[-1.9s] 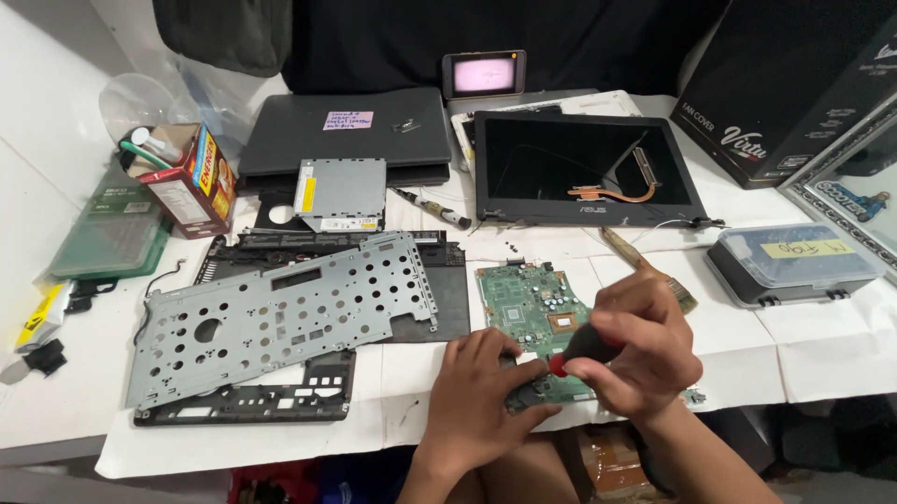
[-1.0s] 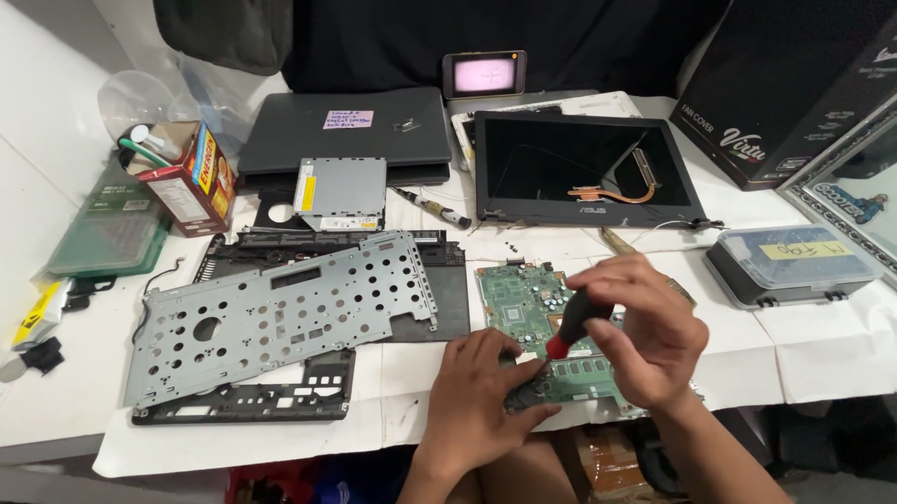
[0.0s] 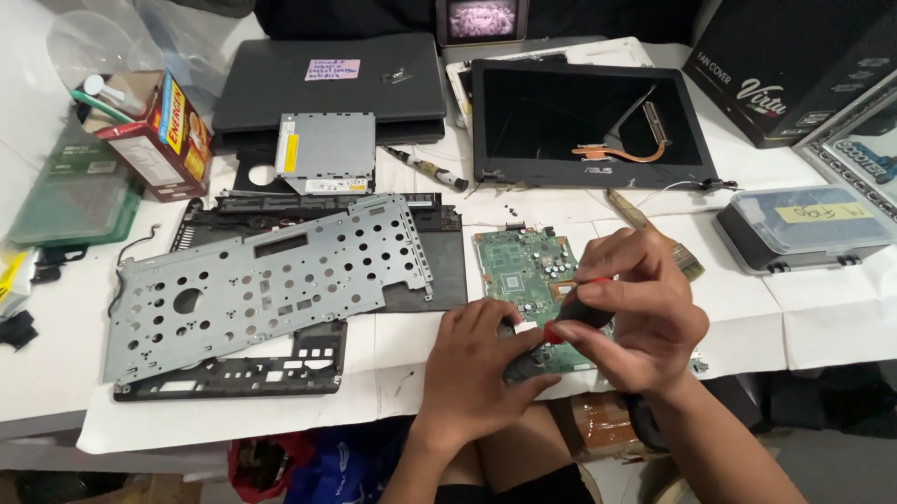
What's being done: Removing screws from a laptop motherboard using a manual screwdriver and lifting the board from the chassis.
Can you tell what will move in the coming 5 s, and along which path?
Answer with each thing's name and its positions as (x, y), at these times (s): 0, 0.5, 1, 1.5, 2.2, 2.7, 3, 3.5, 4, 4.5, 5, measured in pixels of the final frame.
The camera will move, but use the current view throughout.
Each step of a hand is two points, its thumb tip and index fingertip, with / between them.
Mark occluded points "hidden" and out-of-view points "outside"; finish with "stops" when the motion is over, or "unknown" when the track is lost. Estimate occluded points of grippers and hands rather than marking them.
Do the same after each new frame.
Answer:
red and black screwdriver: (566, 323) (574, 330) (566, 330) (566, 334) (556, 332) (553, 334) (558, 335) (557, 336) stops
right hand: (555, 323)/(589, 292) (557, 333)/(575, 296) (599, 338)/(574, 291) (605, 350)/(585, 292) (577, 341)/(557, 307) (585, 346)/(576, 308) (552, 330)/(592, 300) (563, 332)/(584, 301) (577, 325)/(566, 284) (562, 351)/(562, 314) (558, 338)/(563, 297)

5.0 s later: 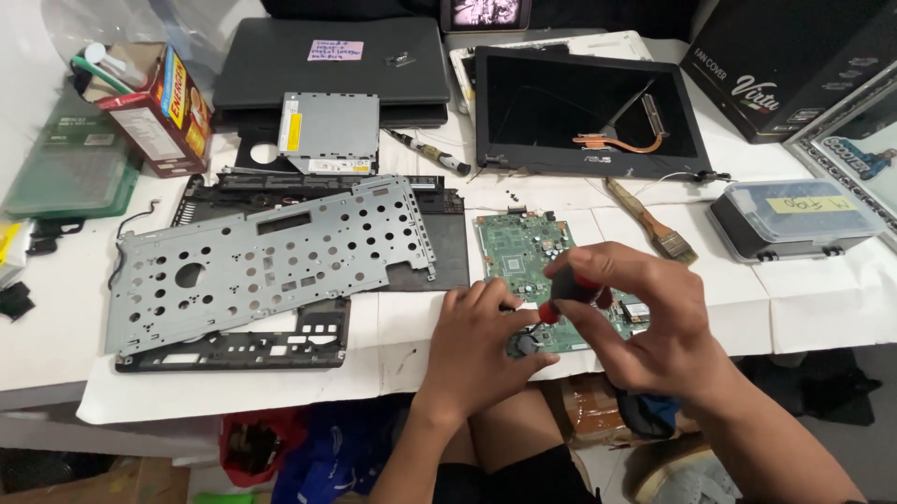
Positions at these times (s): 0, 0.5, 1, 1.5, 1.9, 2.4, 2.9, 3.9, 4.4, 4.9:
red and black screwdriver: (558, 304) (559, 294) (547, 307) (543, 312) (549, 307) (549, 313) (548, 309) (581, 282) (619, 107) (581, 146)
left hand: (560, 357)/(544, 325) (511, 349)/(527, 317) (504, 335)/(528, 314) (505, 339)/(527, 311) (504, 337)/(528, 311) (504, 341)/(527, 312) (502, 338)/(527, 313) (504, 343)/(527, 317) (517, 347)/(527, 311) (569, 351)/(529, 304)
right hand: (563, 306)/(571, 265) (569, 304)/(564, 257) (576, 295)/(564, 312) (555, 308)/(553, 311) (545, 313)/(568, 294) (570, 319)/(559, 317) (555, 309)/(563, 305) (572, 270)/(611, 246) (659, 77)/(668, 78) (604, 113)/(622, 115)

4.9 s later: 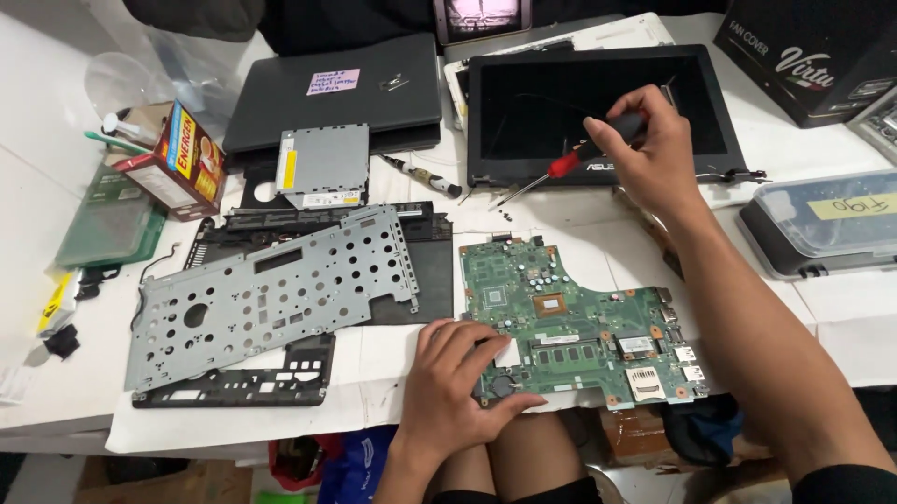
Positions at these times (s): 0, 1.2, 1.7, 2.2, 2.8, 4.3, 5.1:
left hand: (546, 399)/(507, 344) (497, 217)/(488, 202) (495, 213)/(493, 206) (490, 221)/(482, 230) (486, 219)/(495, 215) (500, 219)/(494, 217) (492, 221)/(489, 221)

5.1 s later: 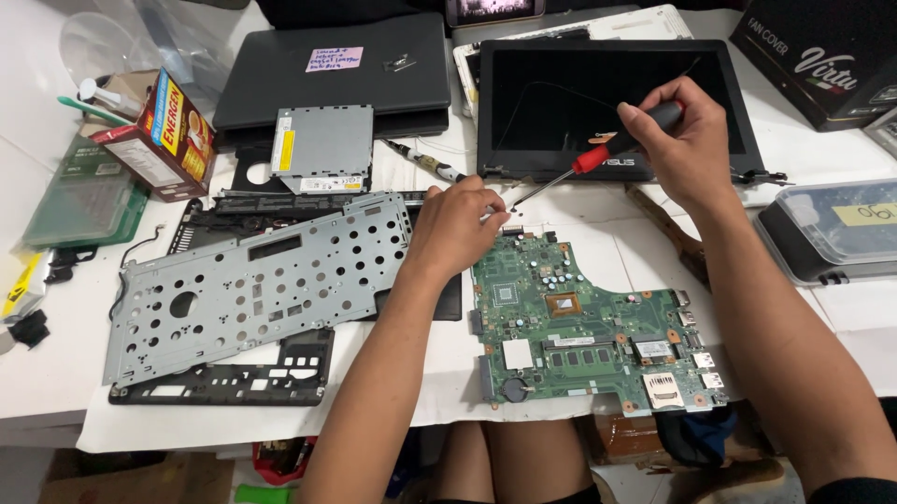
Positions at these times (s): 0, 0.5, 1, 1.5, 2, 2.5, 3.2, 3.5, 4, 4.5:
red and black screwdriver: (594, 158) (595, 156) (596, 152) (595, 153) (586, 153) (576, 143) (562, 145) (561, 147) (561, 144) (565, 139)
left hand: (506, 215)/(502, 215) (519, 213)/(510, 203) (513, 199)/(507, 202) (502, 177)/(482, 204) (498, 173)/(490, 196) (471, 148)/(475, 173) (452, 144)/(463, 162) (451, 142)/(462, 159) (462, 143)/(463, 162) (467, 141)/(467, 155)
right hand: (623, 107)/(645, 116) (624, 105)/(645, 115) (628, 102)/(646, 113) (626, 103)/(645, 114) (619, 118)/(639, 115) (609, 134)/(642, 124) (592, 159)/(613, 125) (600, 145)/(601, 124) (609, 127)/(602, 130) (614, 121)/(606, 123)

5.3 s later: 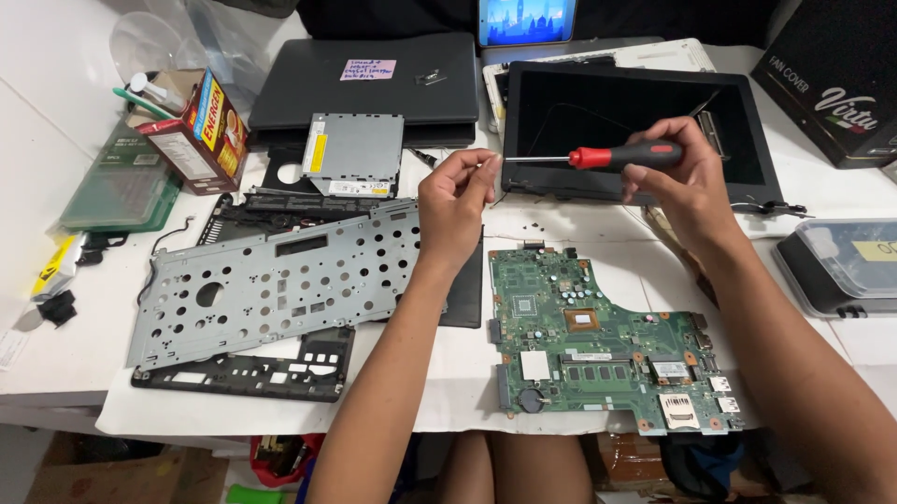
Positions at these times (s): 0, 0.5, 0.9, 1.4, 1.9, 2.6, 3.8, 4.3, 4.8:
right hand: (630, 167)/(643, 134) (646, 149)/(644, 139) (631, 161)/(641, 138) (632, 153)/(630, 155) (635, 148)/(626, 179) (637, 148)/(629, 174) (632, 153)/(629, 154) (637, 149)/(629, 157) (637, 153)/(639, 138)

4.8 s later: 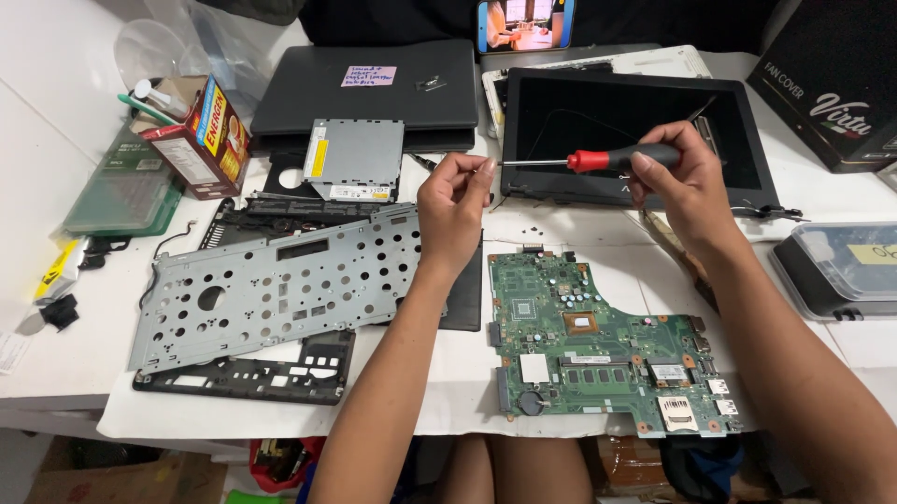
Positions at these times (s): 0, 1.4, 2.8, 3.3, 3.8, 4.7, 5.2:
red and black screwdriver: (593, 161) (597, 162) hidden hidden (861, 400) (776, 384) (773, 383)
left hand: (490, 163)/(496, 170) (511, 173)/(499, 160) (537, 372)/(532, 320) (545, 376)/(533, 321) (691, 479)/(675, 377) (669, 464)/(660, 392) (667, 464)/(658, 393)
right hand: (635, 158)/(638, 143) (653, 141)/(638, 154) unknown

